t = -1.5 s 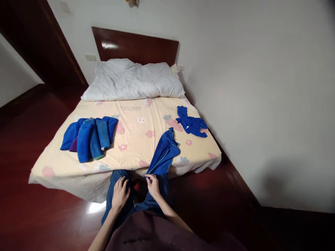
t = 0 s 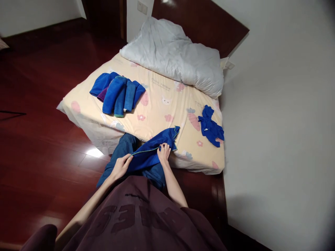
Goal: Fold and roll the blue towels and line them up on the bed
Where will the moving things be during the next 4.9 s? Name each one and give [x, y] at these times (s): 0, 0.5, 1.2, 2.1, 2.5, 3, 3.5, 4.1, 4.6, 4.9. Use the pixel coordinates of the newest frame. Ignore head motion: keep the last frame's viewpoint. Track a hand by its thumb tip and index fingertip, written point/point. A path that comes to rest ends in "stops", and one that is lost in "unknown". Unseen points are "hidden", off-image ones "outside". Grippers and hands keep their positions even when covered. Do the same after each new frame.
blue towel with green trim: [153, 149] [158, 135] [141, 109] [175, 122] [184, 136] [190, 115] [175, 114] [169, 125] stops
left hand: [133, 156]/[132, 162] [128, 126]/[127, 126] [107, 55]/[107, 57] [122, 77]/[123, 80] [133, 88]/[130, 89] [149, 65]/[149, 71] [130, 105]/[136, 104] [127, 126]/[129, 124] [131, 130]/[128, 130] [148, 126]/[150, 123]
right hand: [160, 148]/[159, 145] [202, 132]/[201, 127] [204, 134]/[200, 131] [241, 141]/[239, 141] [250, 151]/[252, 153] unknown

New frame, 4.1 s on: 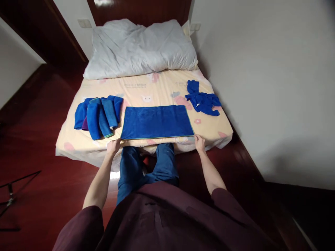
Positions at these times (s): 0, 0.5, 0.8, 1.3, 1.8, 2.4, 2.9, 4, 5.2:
left hand: [120, 143]/[121, 140] [124, 144]/[123, 146] [139, 133]/[139, 129] [140, 134]/[139, 127] [141, 135]/[139, 126] [140, 137]/[139, 127] [140, 136]/[139, 128] [150, 113]/[149, 109] [133, 131]/[129, 127]
right hand: [195, 137]/[193, 136] [193, 141]/[190, 138] [174, 132]/[173, 128] [159, 124]/[159, 119] [177, 111]/[180, 108] [179, 108]/[183, 105] [174, 129]/[177, 124] stops

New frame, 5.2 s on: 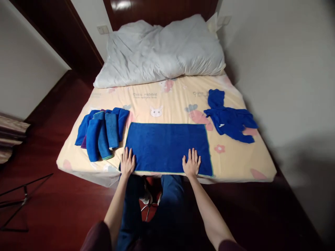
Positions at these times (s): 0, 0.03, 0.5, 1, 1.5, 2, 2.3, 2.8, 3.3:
blue towel with green trim: [166, 148] [167, 148] [164, 148] [164, 148] [164, 148] [164, 148] [160, 148] [159, 147] [162, 145]
left hand: [134, 156]/[131, 148] [133, 160]/[129, 152] [123, 189]/[120, 183] [139, 201]/[136, 190] [169, 188]/[168, 183] [166, 175]/[168, 175] [163, 169]/[169, 169] [165, 170]/[170, 166] [166, 169]/[170, 166]
right hand: [185, 157]/[190, 149] [185, 157]/[190, 149] [208, 171]/[213, 163] [168, 216]/[168, 201] [170, 216]/[171, 199] [171, 216]/[171, 200] [172, 216]/[173, 199] [178, 164]/[175, 164] [167, 126]/[169, 123]

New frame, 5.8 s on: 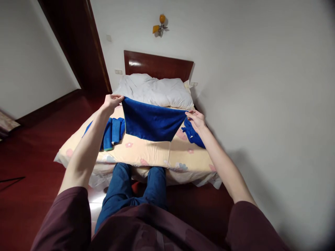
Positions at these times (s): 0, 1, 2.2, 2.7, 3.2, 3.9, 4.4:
blue towel with green trim: [152, 121] [158, 138] [154, 145] [154, 147] [153, 152] [153, 151] [153, 146]
right hand: [185, 113]/[190, 112] [184, 126]/[187, 126] [172, 158]/[175, 162] [171, 153]/[175, 155] unknown

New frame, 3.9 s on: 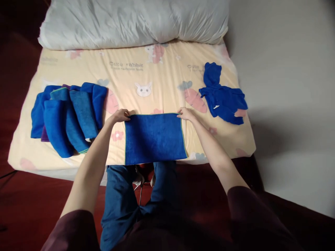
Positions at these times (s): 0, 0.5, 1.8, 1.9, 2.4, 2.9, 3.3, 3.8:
left hand: [131, 120]/[129, 117] [130, 111]/[127, 104] [127, 164]/[124, 152] [124, 164]/[124, 154] [128, 156]/[133, 148] [124, 162]/[130, 155] [122, 162]/[127, 155] [123, 159]/[126, 154]
right hand: [176, 117]/[176, 114] [173, 112]/[173, 107] [178, 157]/[178, 147] [180, 160]/[177, 151] [180, 155]/[175, 147] [183, 157]/[177, 154] [183, 159]/[177, 153] [183, 155]/[180, 153]

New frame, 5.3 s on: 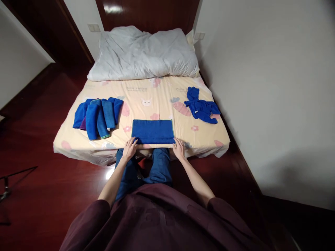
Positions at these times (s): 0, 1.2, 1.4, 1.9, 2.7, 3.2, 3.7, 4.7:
left hand: [135, 145]/[137, 139] [129, 147]/[134, 141] [128, 146]/[133, 141] [130, 142]/[131, 141] [130, 140]/[129, 143] [131, 145]/[130, 142] [133, 145]/[137, 139] [131, 140]/[131, 142]

